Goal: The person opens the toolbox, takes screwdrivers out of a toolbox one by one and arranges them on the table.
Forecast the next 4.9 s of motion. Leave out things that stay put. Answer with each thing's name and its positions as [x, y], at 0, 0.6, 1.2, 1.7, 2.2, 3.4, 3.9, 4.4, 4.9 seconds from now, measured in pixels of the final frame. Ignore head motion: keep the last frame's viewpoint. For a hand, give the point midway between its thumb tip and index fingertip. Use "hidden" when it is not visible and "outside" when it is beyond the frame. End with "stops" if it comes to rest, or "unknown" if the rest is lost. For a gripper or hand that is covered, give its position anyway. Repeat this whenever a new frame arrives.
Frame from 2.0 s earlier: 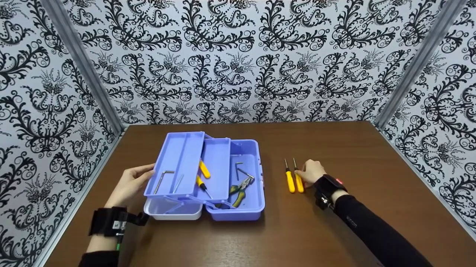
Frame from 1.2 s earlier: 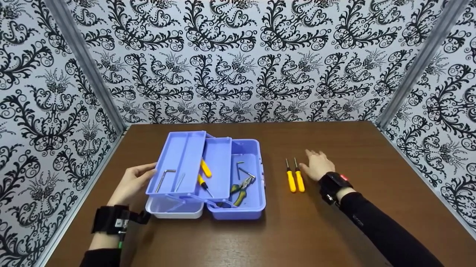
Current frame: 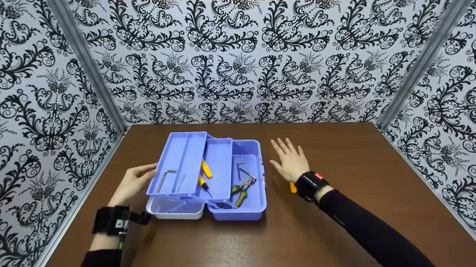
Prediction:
yellow-handled screwdriver: [205, 167] [205, 167] [205, 167] [205, 167] [204, 163] [211, 165] [219, 168] [239, 162] [267, 159]
right hand: [273, 152] [245, 153] [217, 162] [212, 167] [209, 169] [216, 171] [227, 175] [248, 173] [271, 171]

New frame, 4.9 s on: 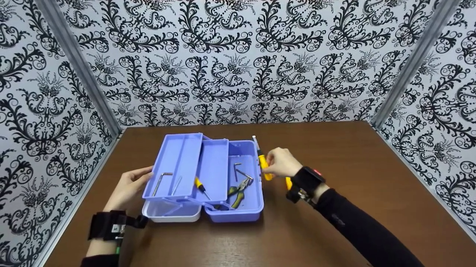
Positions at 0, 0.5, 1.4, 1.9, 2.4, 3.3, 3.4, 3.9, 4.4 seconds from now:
yellow-handled screwdriver: [263, 159] [289, 160] [305, 175] stops
right hand: [268, 171] [294, 173] [308, 186] [307, 186] [308, 185] [287, 159] [280, 157] [250, 163] [222, 175]

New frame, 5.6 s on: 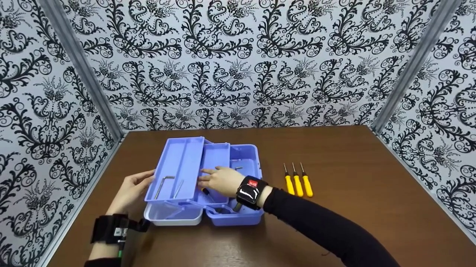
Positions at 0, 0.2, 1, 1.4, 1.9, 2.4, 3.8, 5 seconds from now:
yellow-handled screwdriver: [205, 190] [205, 184] [211, 177] [215, 172] [219, 168] [224, 175] [267, 159] [314, 175]
right hand: [206, 186] [208, 185] [212, 186] [215, 186] [218, 177] [227, 170] [271, 166] [317, 181]

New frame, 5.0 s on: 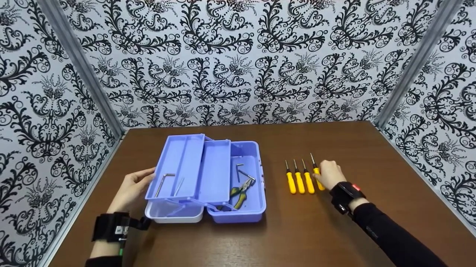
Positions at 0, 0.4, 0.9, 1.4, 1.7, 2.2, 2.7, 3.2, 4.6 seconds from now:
left hand: [158, 174] [158, 174] [157, 174] [158, 174] [158, 174] [158, 174] [158, 174] [150, 178] [158, 191]
right hand: [318, 178] [318, 179] [317, 180] [317, 177] [310, 166] [279, 168] [262, 178] [260, 182] [263, 184]

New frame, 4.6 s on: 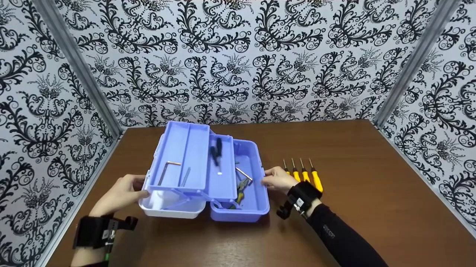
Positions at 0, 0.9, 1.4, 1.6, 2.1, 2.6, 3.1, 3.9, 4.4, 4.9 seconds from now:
black-handled flathead screwdriver: [216, 160] [216, 160] [216, 160] [216, 160] [216, 160] [216, 160] [216, 160] [218, 170] [213, 170] [207, 169]
left hand: [155, 191] [153, 200] [154, 208] [154, 209] [152, 201] [145, 177] [152, 179] stops
right hand: [261, 183] [258, 183] [256, 183] [256, 183] [256, 181] [256, 168] [232, 156] [216, 163] [214, 166] [208, 166]

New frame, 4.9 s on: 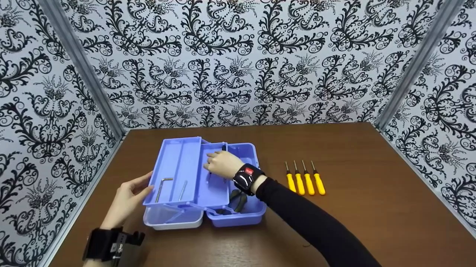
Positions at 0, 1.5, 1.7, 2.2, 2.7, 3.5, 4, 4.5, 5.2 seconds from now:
black-handled flathead screwdriver: [210, 171] [247, 153] [256, 156] [280, 163] [309, 168] [326, 176] [327, 179] [327, 179] [329, 184]
right hand: [211, 167] [248, 158] [256, 160] [281, 167] [310, 172] [328, 183] [329, 184] [330, 183] [328, 163]

